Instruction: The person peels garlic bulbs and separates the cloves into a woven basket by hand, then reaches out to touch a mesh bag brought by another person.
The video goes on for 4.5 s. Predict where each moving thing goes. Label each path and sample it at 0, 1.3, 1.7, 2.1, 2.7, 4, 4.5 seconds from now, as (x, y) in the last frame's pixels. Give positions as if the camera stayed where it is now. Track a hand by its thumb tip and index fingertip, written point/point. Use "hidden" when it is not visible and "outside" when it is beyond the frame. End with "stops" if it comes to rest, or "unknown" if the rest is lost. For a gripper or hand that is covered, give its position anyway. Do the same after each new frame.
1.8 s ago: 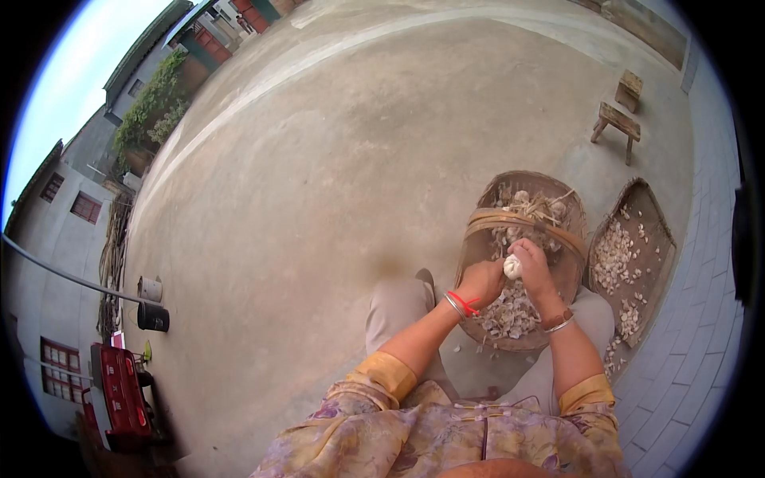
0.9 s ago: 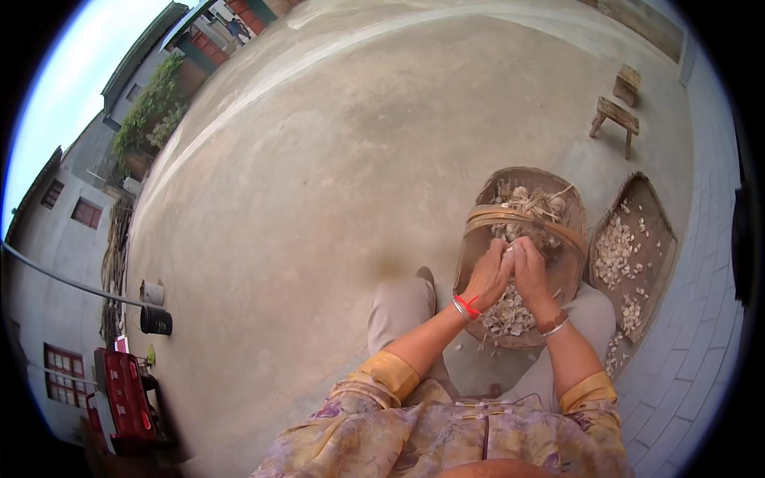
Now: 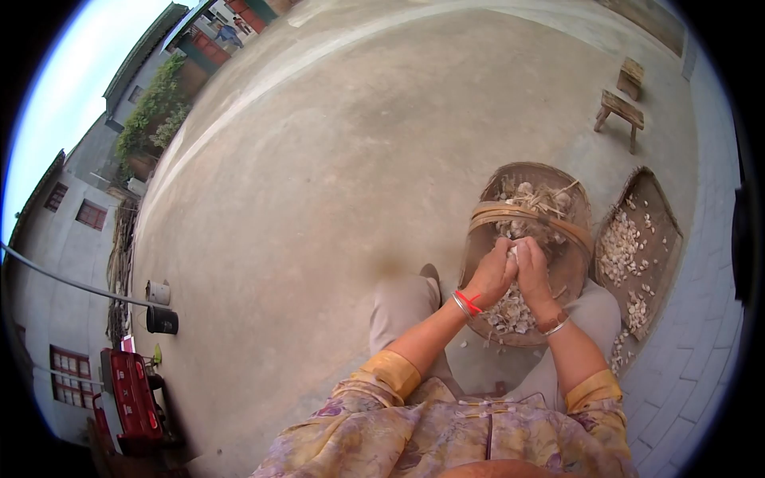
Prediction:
left hand: (513, 256)/(512, 244) (512, 265)/(514, 265) (516, 254)/(514, 251) (511, 253)/(511, 249) (518, 250)/(520, 240) (520, 250)/(514, 236) (520, 251)/(512, 234)
right hand: (522, 243)/(515, 247) (509, 252)/(515, 252) (520, 240)/(518, 245) (516, 243)/(511, 247) (525, 240)/(513, 243) (535, 234)/(518, 231) (531, 236)/(519, 237)

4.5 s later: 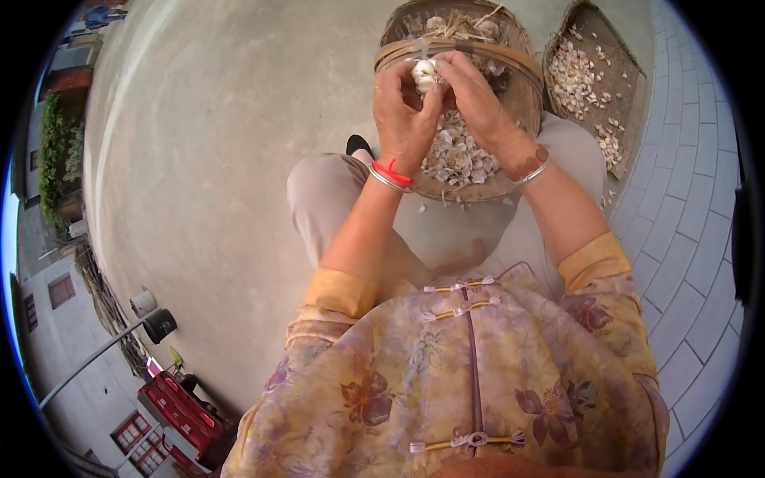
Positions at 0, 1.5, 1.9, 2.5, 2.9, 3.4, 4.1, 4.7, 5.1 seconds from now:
white garlic bulb: (427, 75) (417, 81) (420, 79) (422, 89) (423, 105) (440, 128) (429, 127) (437, 129) (442, 120)
left hand: (435, 86)/(416, 68) (416, 88)/(412, 82) (431, 87)/(411, 73) (425, 92)/(417, 96) (423, 107)/(419, 110) (415, 112)/(421, 120) (411, 123)/(421, 135) (422, 128)/(424, 141) (421, 133)/(423, 145)
right hand: (444, 63)/(429, 69) (430, 71)/(425, 69) (430, 64)/(421, 69) (430, 81)/(424, 96) (431, 100)/(428, 115) (447, 105)/(429, 112) (424, 139)/(423, 129) (434, 137)/(434, 129) (438, 127)/(442, 124)

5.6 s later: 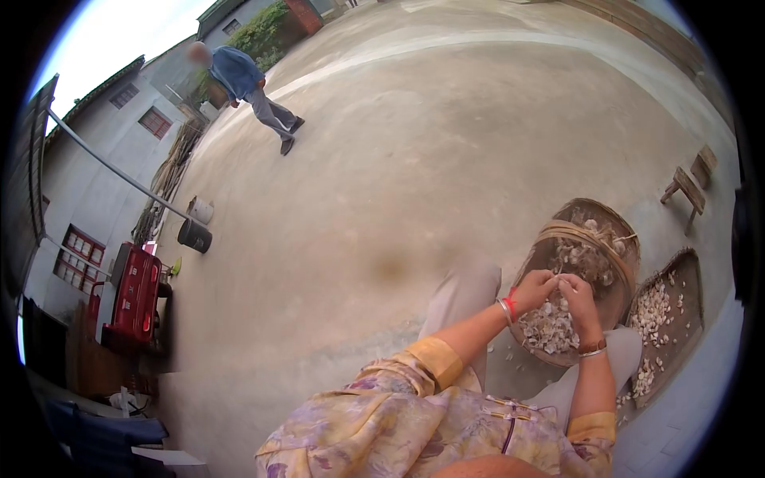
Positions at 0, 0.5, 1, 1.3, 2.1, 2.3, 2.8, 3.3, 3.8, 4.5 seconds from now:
white garlic bulb: (559, 280) (561, 282) (567, 294) stops
left hand: (558, 278)/(556, 288) (556, 277)/(552, 280) (555, 281)/(565, 275) (556, 280)/(560, 274) (550, 272)/(547, 274) (551, 269)/(548, 273) (551, 281)/(552, 276) stops

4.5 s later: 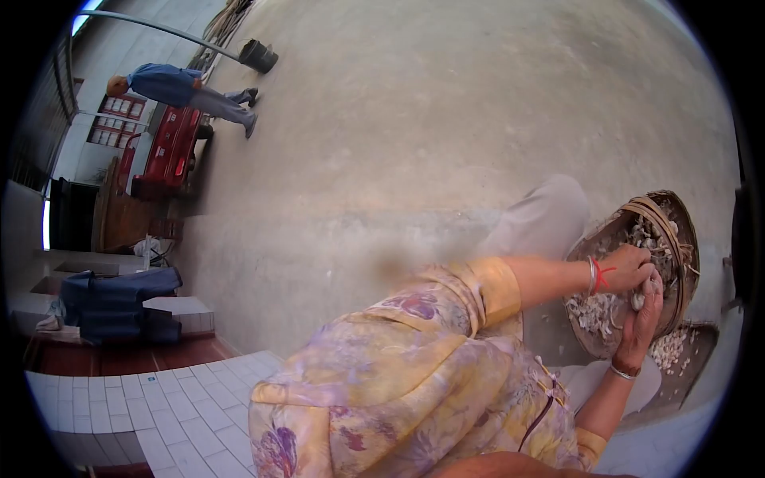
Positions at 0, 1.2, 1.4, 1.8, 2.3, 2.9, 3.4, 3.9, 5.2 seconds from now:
left hand: (650, 268)/(641, 272) (651, 250)/(647, 270) (653, 255)/(647, 267) (652, 268)/(649, 273) (653, 279)/(648, 270) (652, 276)/(644, 275) (649, 261)/(639, 272) stops

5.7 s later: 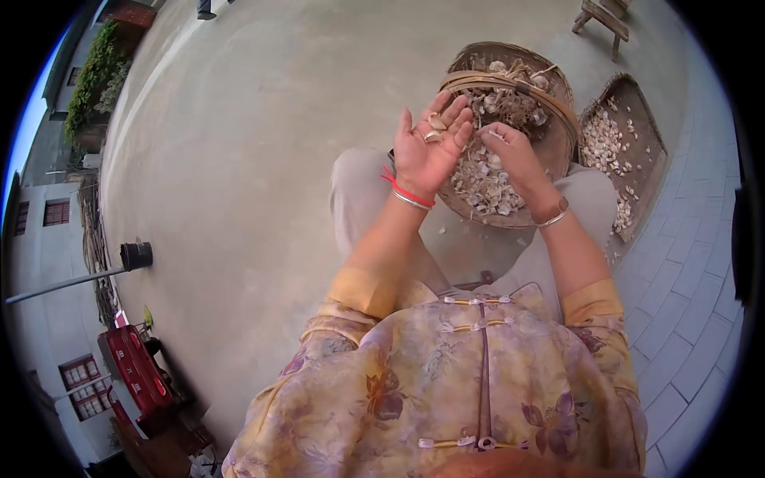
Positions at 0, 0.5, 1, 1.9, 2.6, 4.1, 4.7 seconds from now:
white garlic bulb: (488, 135) (488, 138) (491, 137) (496, 136) (495, 166) (480, 137) (482, 139)
handful of garlic cloves: (435, 128) (429, 132) (490, 158) hidden hidden hidden hidden
left hand: (406, 107)/(445, 93) (408, 114)/(431, 124) (495, 141)/(498, 147) (502, 113)/(505, 112) (493, 161)/(491, 153) (489, 138)/(487, 139) (493, 137)/(492, 149)
right hand: (482, 135)/(477, 136) (475, 143)/(473, 145) (490, 210)/(486, 207) (505, 154)/(500, 139) (491, 134)/(477, 127) (492, 130)/(480, 138) (496, 126)/(490, 137)

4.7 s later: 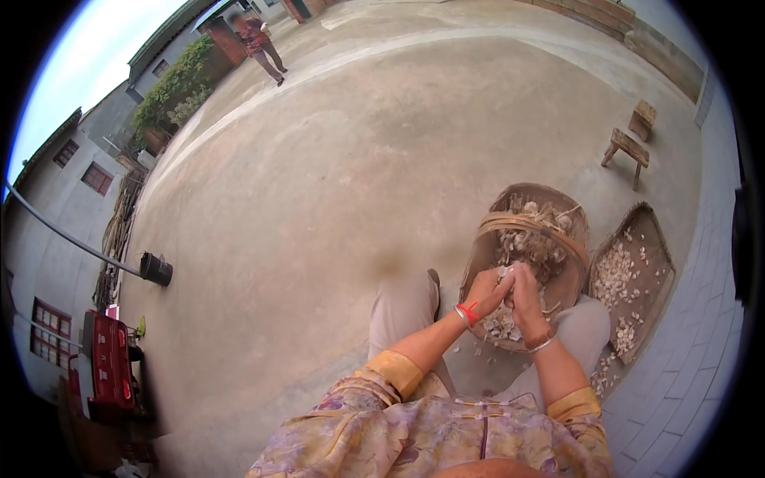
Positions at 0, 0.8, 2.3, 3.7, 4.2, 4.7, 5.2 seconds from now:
white garlic bulb: (506, 274) (510, 274) (517, 281) (495, 307) (494, 305) (496, 296) (496, 293)
left hand: (514, 272)/(512, 282) (515, 274)/(507, 285) (515, 279)/(519, 284) (497, 303)/(504, 309) (494, 302)/(499, 307) (496, 293)/(497, 299) (496, 294)/(496, 295)
right hand: (517, 264)/(512, 273) (521, 263)/(515, 272) (543, 273)/(539, 268) (629, 332)/(629, 336) (527, 276)/(523, 269) (505, 284)/(500, 286) (504, 282)/(496, 286)

